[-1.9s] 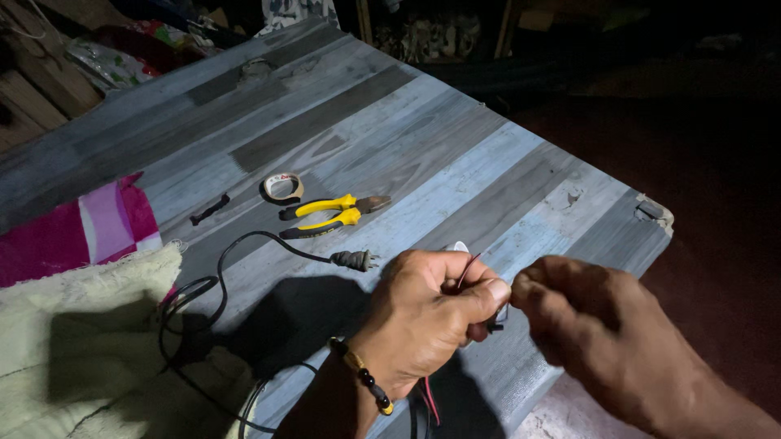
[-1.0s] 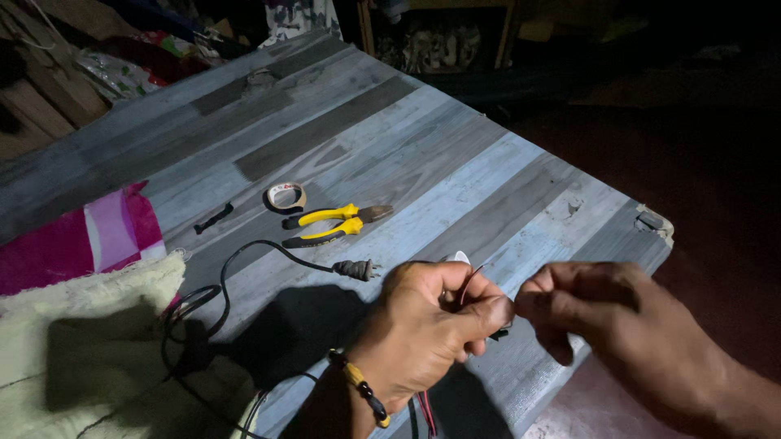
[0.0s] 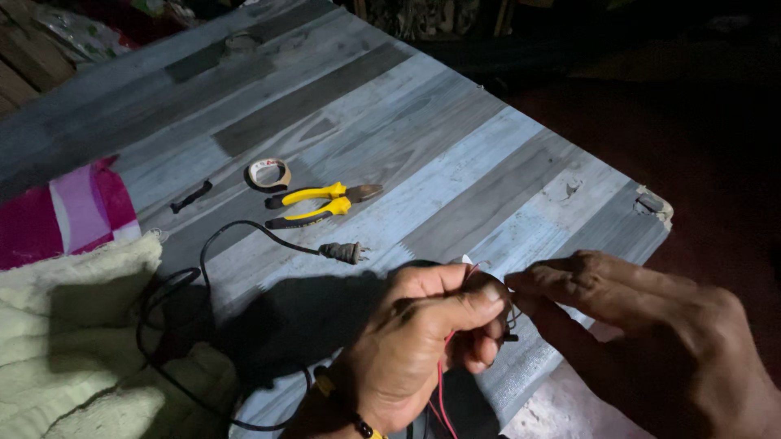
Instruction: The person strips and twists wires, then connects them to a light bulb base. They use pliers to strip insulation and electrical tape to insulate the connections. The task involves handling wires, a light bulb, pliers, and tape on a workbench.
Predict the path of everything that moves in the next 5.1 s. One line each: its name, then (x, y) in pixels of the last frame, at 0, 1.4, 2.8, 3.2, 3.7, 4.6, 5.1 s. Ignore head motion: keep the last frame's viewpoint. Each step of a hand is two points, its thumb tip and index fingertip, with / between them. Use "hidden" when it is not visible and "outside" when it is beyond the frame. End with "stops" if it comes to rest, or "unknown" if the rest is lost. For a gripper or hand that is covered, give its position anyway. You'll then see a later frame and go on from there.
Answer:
white LED light bulb: (466, 261) (477, 291) (477, 294) (462, 293) (458, 286) (460, 290) (464, 308)
red and black wire: (441, 384) (467, 315) (490, 319) (496, 332) (505, 340) hidden hidden
left hand: (495, 286)/(499, 309) (473, 340)/(486, 329) (503, 344)/(499, 343) (514, 365)/(507, 377) (523, 351)/(486, 312) (474, 344)/(486, 342) (499, 282)/(492, 308)
right hand: (560, 320)/(546, 272) (665, 336)/(584, 266) (539, 322)/(531, 319) (539, 357)/(526, 337) (562, 322)/(554, 313) (526, 314)/(531, 293) (537, 265)/(545, 266)

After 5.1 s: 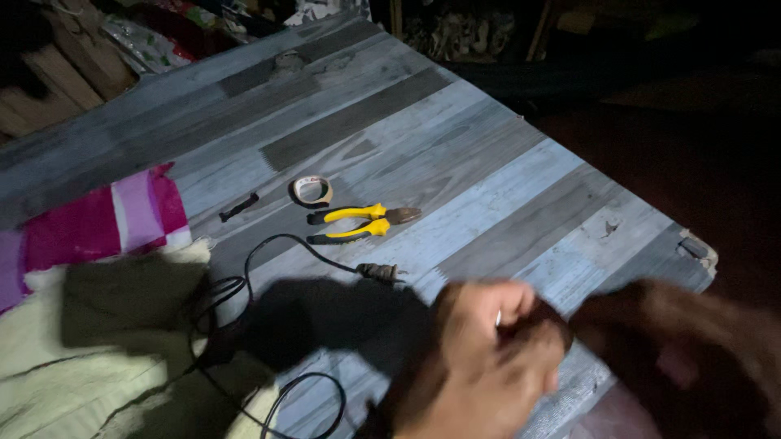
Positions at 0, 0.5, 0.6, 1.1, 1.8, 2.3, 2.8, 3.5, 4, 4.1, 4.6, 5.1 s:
white LED light bulb: (508, 342) (515, 365) (515, 343) (526, 334) (547, 321) (570, 294) (564, 266) (544, 326) (558, 326) (548, 337) (562, 331) (568, 320)
red and black wire: hidden hidden hidden (448, 359) (455, 361) (449, 385) (545, 250) (534, 299) (541, 308) (575, 316) (590, 343) (601, 328)
left hand: (549, 322)/(541, 347) (545, 263)/(534, 269) (541, 237)/(536, 248) (563, 226)/(564, 245) (582, 217)/(584, 230) (600, 204)/(594, 226) (586, 163)/(603, 144) (561, 159)/(564, 157) (597, 155)/(586, 163) (610, 163)/(593, 168) (593, 188)/(597, 153) (588, 196)/(597, 168)
right hand: (584, 305)/(590, 306) (577, 230)/(563, 261) (567, 220)/(559, 247) (593, 233)/(599, 202) (624, 195)/(584, 215) (614, 236)/(586, 232) (703, 173)/(654, 202) (656, 221)/(618, 232) (664, 208)/(623, 225) (661, 214)/(621, 235) (653, 241)/(640, 270) (652, 237)/(636, 261)

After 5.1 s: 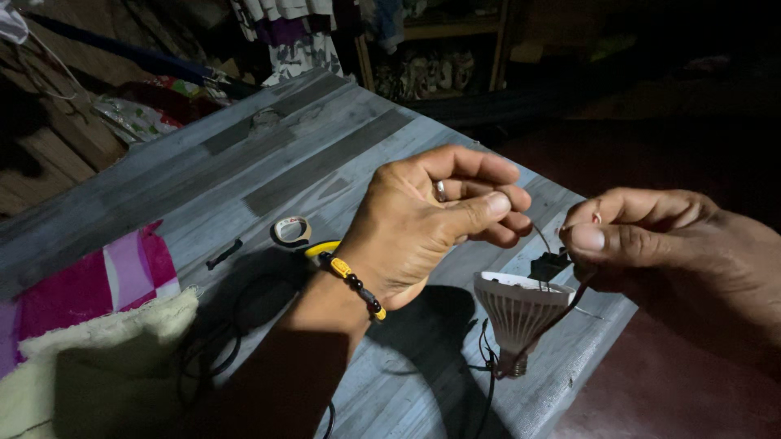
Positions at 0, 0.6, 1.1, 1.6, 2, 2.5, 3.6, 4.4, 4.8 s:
white LED light bulb: (520, 312) (520, 320) (501, 335) (513, 334) (522, 322) (524, 332) (510, 341) (510, 350) (542, 337)
red and black wire: (558, 317) (557, 326) (538, 314) (534, 318) (537, 315) (534, 312) (546, 335) (539, 332) (534, 328)
left hand: (504, 197)/(512, 174) (516, 219)/(526, 210) (512, 225)/(534, 205) (521, 231)/(499, 190) (527, 225)/(530, 209) (525, 226)/(533, 209) (533, 256)/(529, 213) (544, 213)/(531, 237) (485, 297)/(482, 293)
right hand: (583, 227)/(577, 251) (568, 232)/(560, 241) (574, 208)/(556, 229) (573, 218)/(547, 223) (574, 223)/(559, 231) (570, 227)/(557, 235) (587, 224)/(566, 243) (569, 247)/(567, 262) (545, 275)/(556, 275)

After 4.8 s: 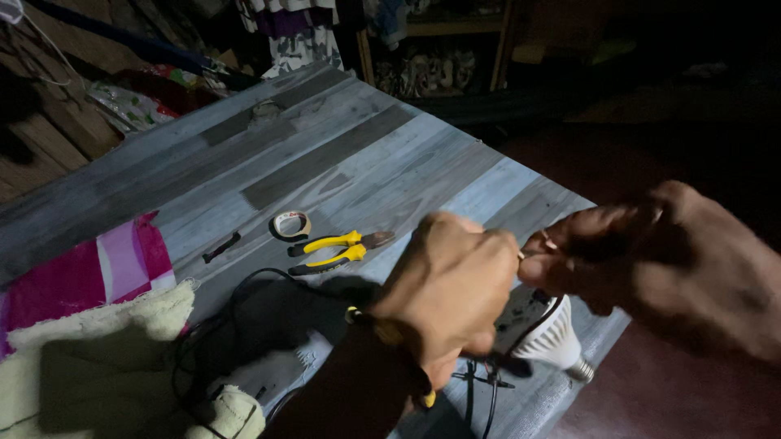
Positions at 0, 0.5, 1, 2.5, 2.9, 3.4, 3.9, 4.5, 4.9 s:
white LED light bulb: (542, 337) (509, 350) (507, 341) (479, 359) (518, 351) (503, 357) (511, 355) (518, 359) (531, 368)
red and black wire: (535, 327) (531, 330) (538, 331) (488, 349) (500, 371) (491, 348) (507, 349) (513, 357) (517, 361)
left hand: (486, 295)/(484, 290) (495, 189)/(484, 241) (531, 244)/(535, 225) (493, 210)/(492, 233) (508, 219)/(501, 237) (490, 221)/(482, 244) (505, 201)/(479, 268) (530, 214)/(502, 245) (539, 233)/(519, 261)
right hand: (547, 275)/(558, 276) (565, 261)/(569, 258) (565, 249)/(556, 250) (529, 272)/(526, 263) (509, 284)/(511, 262) (546, 253)/(545, 236) (556, 259)/(549, 245) (550, 255)/(543, 247) (552, 226)/(551, 227)

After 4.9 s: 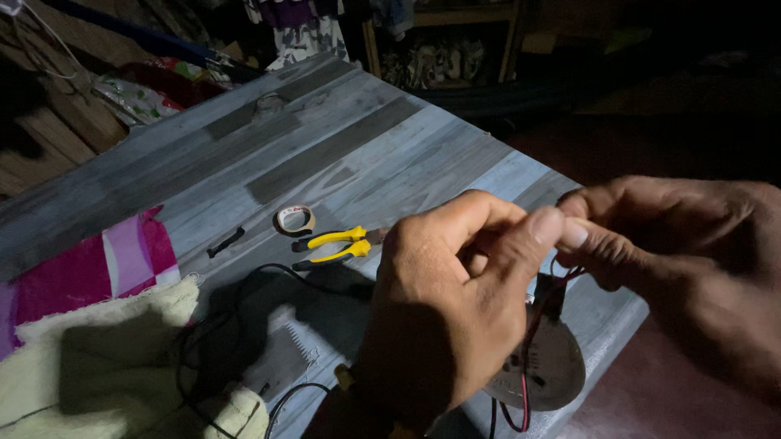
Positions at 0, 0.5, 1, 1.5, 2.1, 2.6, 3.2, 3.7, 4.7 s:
white LED light bulb: (541, 363) (548, 341) (551, 362) (547, 359) (553, 365) (543, 342) (503, 354) (470, 311) (456, 303)
red and black wire: (526, 356) (504, 390) (527, 377) (517, 365) (526, 396) (510, 405) (492, 415) (470, 340) (499, 333)
left hand: (552, 224)/(530, 254) (536, 252)/(539, 277) (538, 235)/(521, 272) (544, 231)/(539, 257) (540, 237)/(536, 250) (505, 252)/(501, 272) (472, 274)/(476, 294) (443, 263)/(448, 283) (231, 238)/(236, 227)
right hand: (564, 217)/(562, 218) (562, 246)/(562, 226) (568, 259)/(561, 237) (570, 247)/(561, 231) (578, 264)/(568, 267) (540, 270)/(528, 257) (504, 276)/(492, 252) (514, 233)/(497, 218) (499, 229)/(486, 234)

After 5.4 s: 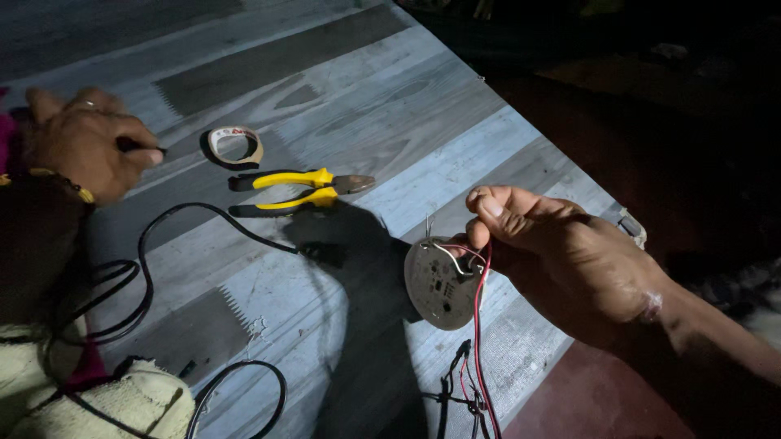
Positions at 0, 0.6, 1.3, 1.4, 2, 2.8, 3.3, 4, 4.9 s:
white LED light bulb: (442, 283) (444, 301) (484, 340) (484, 346) (494, 359) (529, 383) (527, 386) (549, 410) (546, 409)
red and black wire: (477, 329) (477, 346) (547, 388) (542, 400) (586, 432) outside outside outside outside
strip of black electrical tape: (144, 148) (298, 198) (550, 281) (558, 291) (565, 297) (582, 325) (578, 333) hidden (600, 319)
left hand: (151, 161)/(144, 150) (193, 215)/(193, 186) (497, 262)/(501, 267) (510, 281)/(506, 263) (529, 295)/(529, 274) (538, 317)/(529, 299) (537, 305)/(525, 305) (534, 331)/(529, 329) (561, 323)/(557, 311)
right hand: (492, 206)/(477, 228) (492, 207)/(476, 240) (562, 228)/(518, 228) (565, 243)/(520, 233) (556, 260)/(528, 276) (568, 304)/(542, 312) (581, 314)/(563, 316) (571, 310)/(542, 318) (569, 311)/(540, 307)

